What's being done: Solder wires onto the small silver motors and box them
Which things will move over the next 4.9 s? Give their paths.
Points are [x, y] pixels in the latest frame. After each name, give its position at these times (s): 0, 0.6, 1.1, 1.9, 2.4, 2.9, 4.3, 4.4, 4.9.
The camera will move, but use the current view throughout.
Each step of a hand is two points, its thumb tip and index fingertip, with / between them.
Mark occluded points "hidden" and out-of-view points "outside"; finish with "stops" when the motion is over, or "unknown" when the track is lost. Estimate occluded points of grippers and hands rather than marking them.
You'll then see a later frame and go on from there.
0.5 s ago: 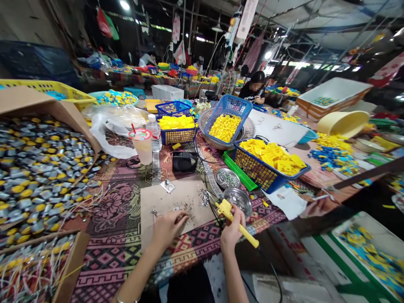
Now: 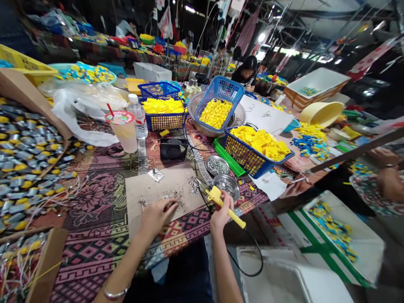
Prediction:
yellow soldering gun: [221, 201] [219, 200] [218, 201] [218, 202] [218, 208] [213, 229] [208, 235] [209, 235] [205, 238]
left hand: [174, 205]/[176, 204] [156, 204]/[158, 196] [174, 205]/[175, 205] [148, 210]/[150, 211] [159, 219]/[159, 222] [160, 220]/[165, 222] [170, 214]/[171, 217] [170, 214]/[170, 217] [169, 215]/[170, 220]
right hand: [227, 196]/[221, 195] [225, 195]/[222, 192] [223, 194]/[219, 192] [224, 195]/[217, 191] [224, 201]/[220, 204] [219, 220]/[218, 227] [213, 227]/[212, 233] [213, 227]/[212, 233] [208, 231]/[209, 237]

